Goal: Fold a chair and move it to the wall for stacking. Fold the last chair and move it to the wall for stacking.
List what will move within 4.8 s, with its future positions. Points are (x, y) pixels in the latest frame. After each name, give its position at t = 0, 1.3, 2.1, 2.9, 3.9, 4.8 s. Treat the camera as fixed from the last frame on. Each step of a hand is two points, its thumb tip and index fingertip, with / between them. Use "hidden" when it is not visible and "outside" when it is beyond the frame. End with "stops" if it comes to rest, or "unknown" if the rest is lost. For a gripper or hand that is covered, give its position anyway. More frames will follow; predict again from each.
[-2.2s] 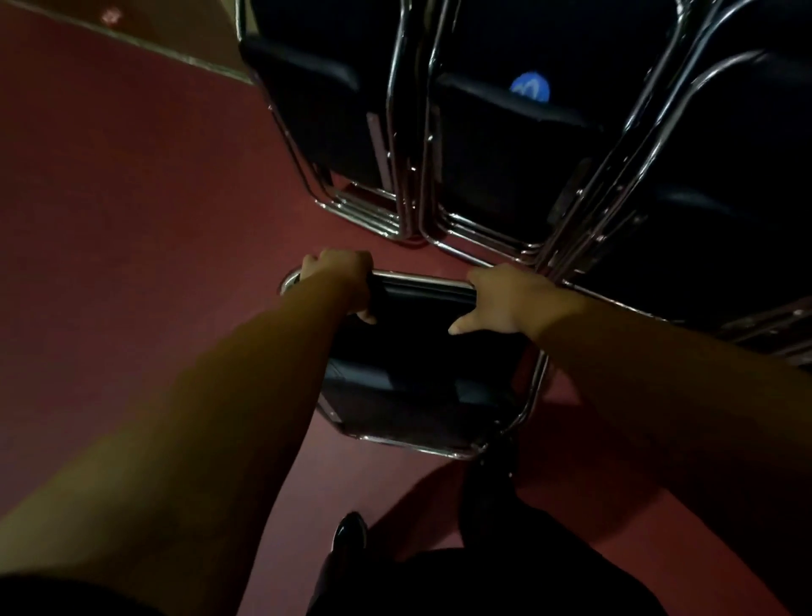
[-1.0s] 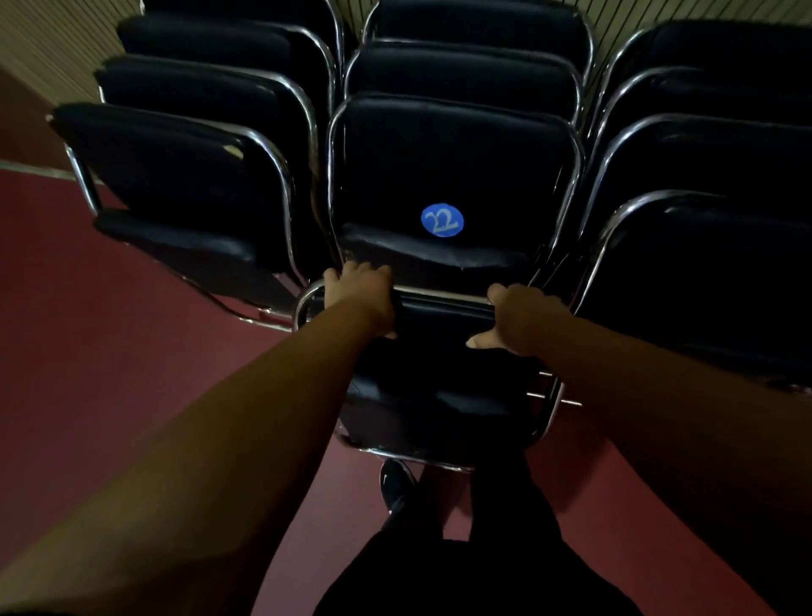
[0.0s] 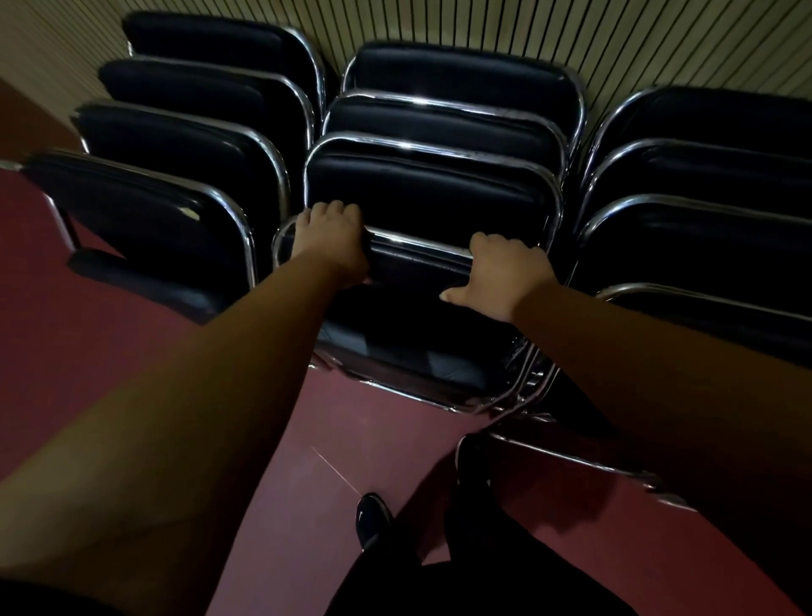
black folding chair with chrome frame: (412, 324) (412, 357) (396, 353) (169, 588) hidden hidden
left hand: (372, 278)/(351, 224) (358, 293)/(357, 262) (337, 288)/(321, 240) outside outside unknown
right hand: (440, 296)/(476, 254) (451, 331)/(471, 284) (390, 300)/(390, 249) outside outside unknown

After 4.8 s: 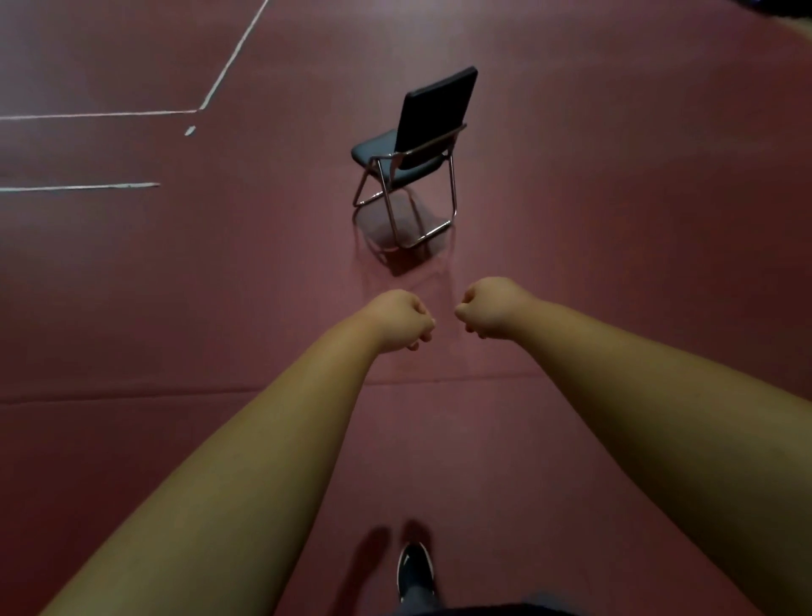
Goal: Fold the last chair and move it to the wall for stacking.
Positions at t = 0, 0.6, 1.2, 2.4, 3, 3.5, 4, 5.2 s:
left hand: (427, 323)/(425, 337) (377, 194)/(376, 205) (337, 127)/(336, 134) (411, 61)/(410, 66) (446, 60)/(434, 75) (428, 53)/(419, 66) (423, 46)/(416, 65) (413, 47)/(407, 65)
right hand: (460, 306)/(470, 319) (402, 183)/(403, 195) (367, 116)/(372, 128) (443, 65)/(442, 69) (449, 76)/(445, 84) (426, 71)/(424, 74) (429, 118)/(436, 129) (404, 76)/(401, 78)

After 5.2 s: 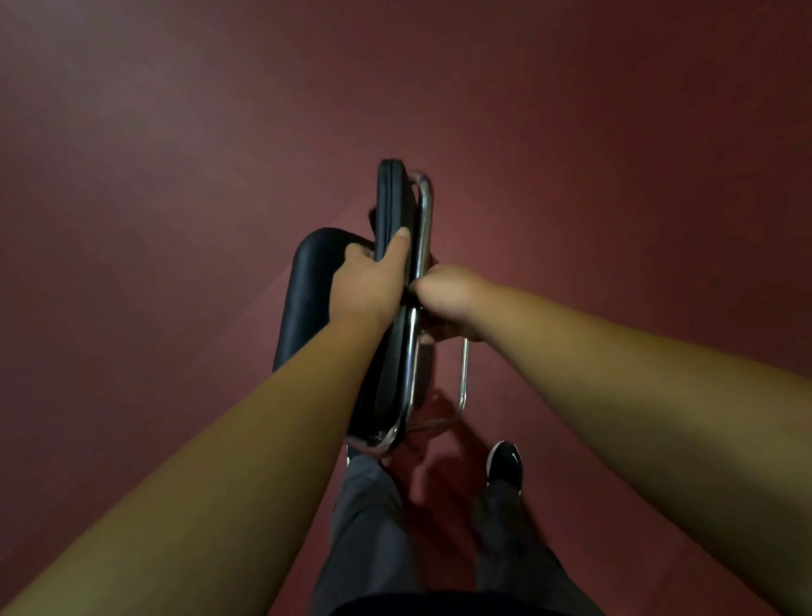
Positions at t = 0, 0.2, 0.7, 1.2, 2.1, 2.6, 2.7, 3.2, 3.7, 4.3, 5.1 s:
black folding chair with chrome frame: (381, 324) (377, 325) (399, 329) (503, 328) (540, 325) (530, 326) (525, 329) (542, 338) (565, 363) (573, 383) (695, 585)
left hand: (404, 226)/(379, 253) (364, 228)/(365, 251) (422, 217)/(421, 248) (614, 294)/(595, 273) (521, 328)/(520, 255) (511, 286)/(513, 275) (538, 247)/(536, 241) (647, 223)/(739, 182) (717, 270)/(777, 261) (757, 308)/(768, 324) outside
right hand: (413, 298)/(404, 302) (401, 302)/(393, 303) (452, 262)/(440, 302) (671, 226)/(640, 281) (686, 236)/(696, 283) (633, 240)/(670, 281) (631, 238)/(662, 279) (700, 252)/(717, 292) (719, 297)/(759, 302) (725, 382)/(771, 418) outside

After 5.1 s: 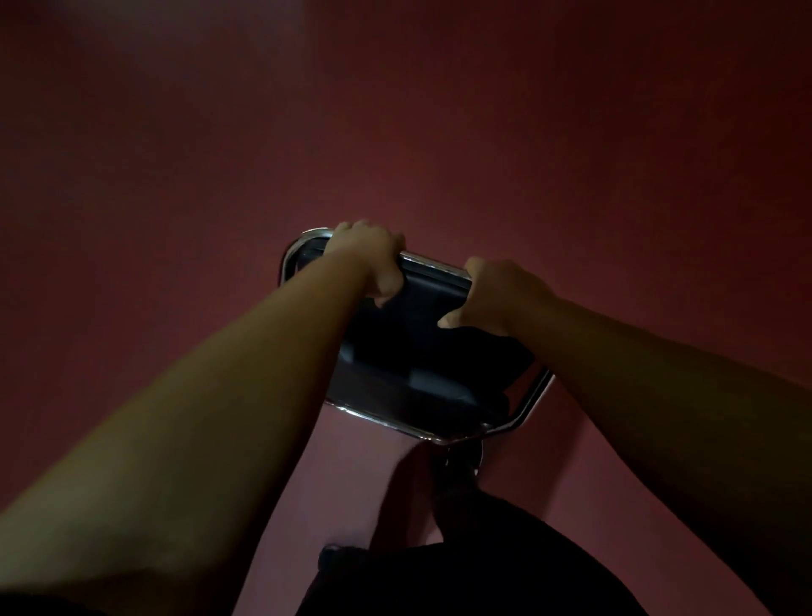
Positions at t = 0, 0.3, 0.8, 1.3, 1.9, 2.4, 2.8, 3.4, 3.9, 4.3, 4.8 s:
black folding chair with chrome frame: (419, 349) (497, 294) (475, 266) (408, 211) (458, 161) (561, 24) outside outside outside outside outside
left hand: (381, 304)/(392, 265) (472, 241)/(480, 197) (460, 229)/(457, 174) (394, 176)/(380, 134) (438, 124)/(424, 97) outside outside outside outside outside outside
right hand: (437, 328)/(467, 281) (532, 273)/(562, 240) (496, 239)/(523, 208) (424, 168)/(446, 132) (476, 121)/(484, 101) outside outside outside outside outside outside

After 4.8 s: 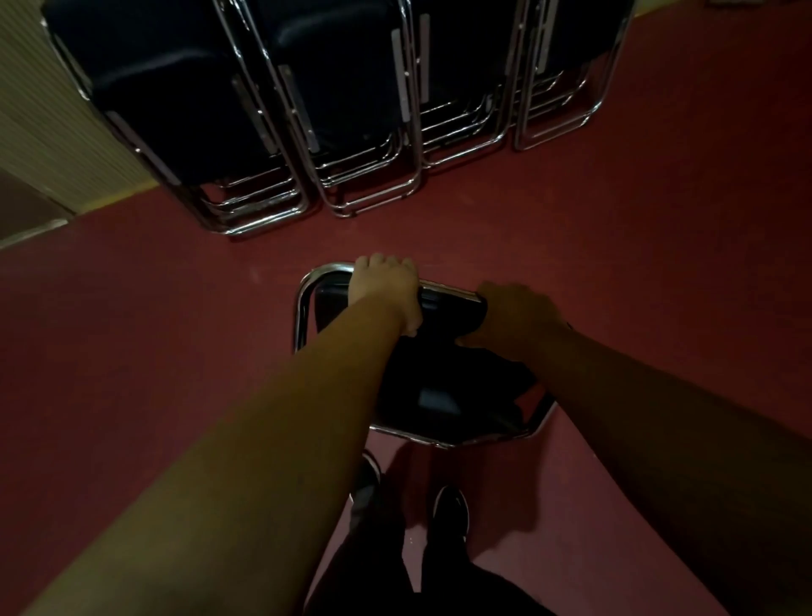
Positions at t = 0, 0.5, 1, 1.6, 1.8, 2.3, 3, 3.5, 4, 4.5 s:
black folding chair with chrome frame: (438, 371) (378, 323) (359, 279) (480, 168) (523, 112) (550, 69) (485, 30) outside outside outside
left hand: (411, 332)/(403, 277) (356, 284)/(346, 243) (335, 250)/(329, 211) (455, 137)/(450, 116) (502, 80)/(499, 55) (529, 42)/(533, 15) (467, 9)/outside outside outside outside
right hand: (453, 346)/(476, 310) (385, 292)/(407, 255) (370, 245)/(386, 214) (490, 136)/(500, 124) (537, 84)/(548, 77) (567, 38)/(577, 27) outside outside outside outside

